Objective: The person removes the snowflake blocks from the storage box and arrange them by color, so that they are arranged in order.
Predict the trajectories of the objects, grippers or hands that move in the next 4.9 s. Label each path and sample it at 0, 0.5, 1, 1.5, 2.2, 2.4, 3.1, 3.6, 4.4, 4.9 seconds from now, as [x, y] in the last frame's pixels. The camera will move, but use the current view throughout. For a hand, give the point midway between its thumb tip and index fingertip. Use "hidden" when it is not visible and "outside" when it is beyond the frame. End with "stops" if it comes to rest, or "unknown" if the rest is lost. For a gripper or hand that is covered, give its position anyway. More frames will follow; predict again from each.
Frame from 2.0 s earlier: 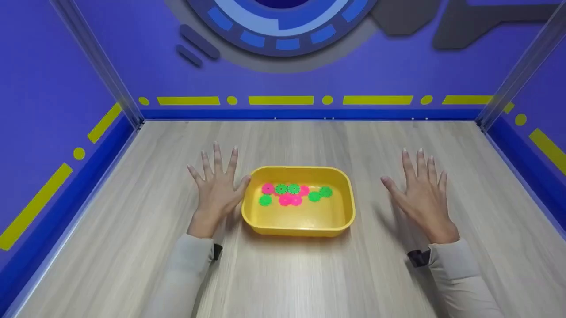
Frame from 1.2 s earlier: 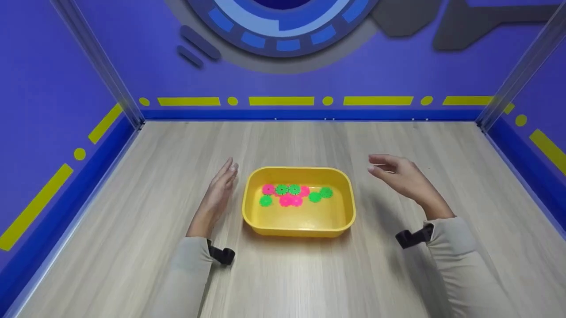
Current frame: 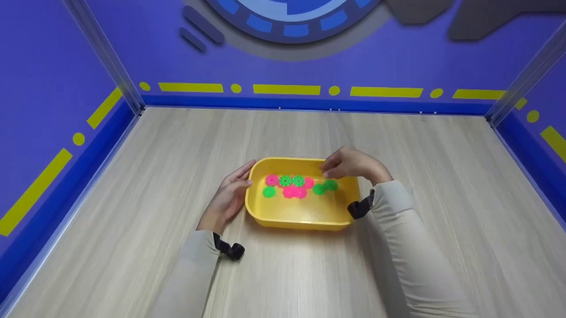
green snowflake block: [319, 189] [319, 189] [316, 191] [311, 197] [312, 198] [313, 198] [314, 197] [313, 191] [330, 172] [345, 163]
right hand: [325, 176] [323, 185] [320, 191] [315, 199] [315, 200] [316, 201] [317, 201] [319, 191] [336, 173] [351, 164]

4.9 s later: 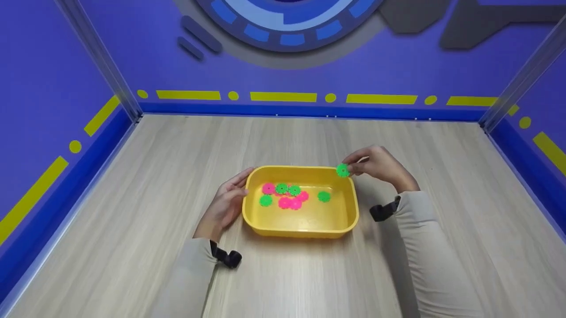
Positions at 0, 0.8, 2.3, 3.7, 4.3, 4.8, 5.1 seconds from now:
green snowflake block: [342, 170] [363, 176] [365, 186] stops
right hand: [348, 170] [369, 175] [371, 186] [359, 170] [338, 176] [326, 185] [322, 193]

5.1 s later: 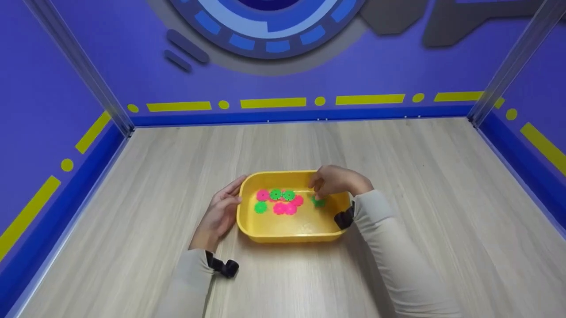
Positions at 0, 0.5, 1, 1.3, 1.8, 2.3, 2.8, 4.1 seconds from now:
green snowflake block: [318, 201] [315, 201] [306, 206] [306, 208] [306, 210] [307, 211] [307, 209] [323, 186]
right hand: [316, 196] [317, 200] [310, 208] [310, 210] [309, 211] [310, 212] [311, 207] [327, 186]

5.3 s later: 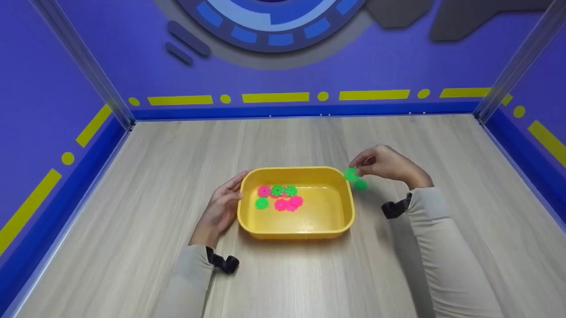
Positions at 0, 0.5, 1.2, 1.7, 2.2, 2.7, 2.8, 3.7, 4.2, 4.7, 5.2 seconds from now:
green snowflake block: [351, 174] [365, 177] [374, 182] stops
right hand: [356, 174] [370, 176] [380, 180] [380, 183] [379, 183] [378, 184] [378, 184] [378, 182] [373, 174] [358, 169] [335, 170]

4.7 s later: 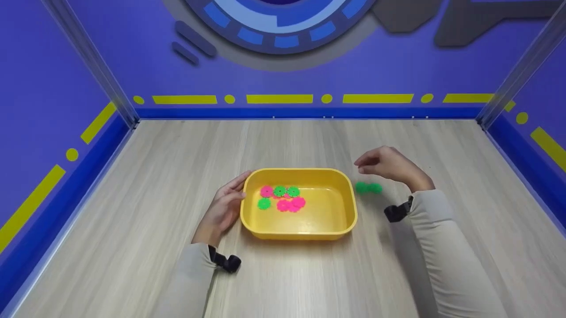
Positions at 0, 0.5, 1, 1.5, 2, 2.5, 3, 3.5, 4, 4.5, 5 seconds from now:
green snowflake block: [294, 192] [294, 192] [294, 192] [294, 192] [294, 192] [293, 194] [297, 199] [298, 205] [299, 203] [301, 201] [307, 191]
right hand: [360, 171] [338, 172] [320, 178] [307, 186] [299, 193] [297, 198] [300, 203] [303, 207] [303, 206] [305, 202] [310, 191]

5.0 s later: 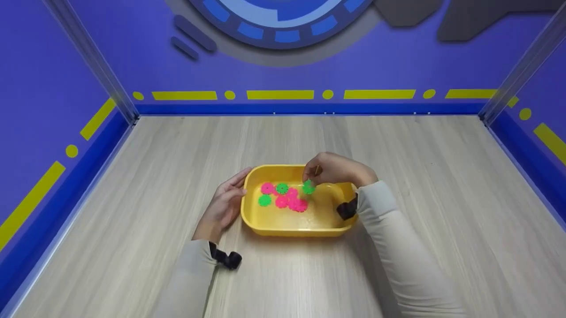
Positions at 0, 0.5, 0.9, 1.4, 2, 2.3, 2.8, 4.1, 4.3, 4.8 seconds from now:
green snowflake block: [308, 187] [322, 178] [334, 176] [349, 175] [367, 177] [376, 178] [385, 183] [391, 184] stops
right hand: [311, 188] [324, 178] [337, 175] [351, 175] [371, 176] [380, 177] [390, 181] stops

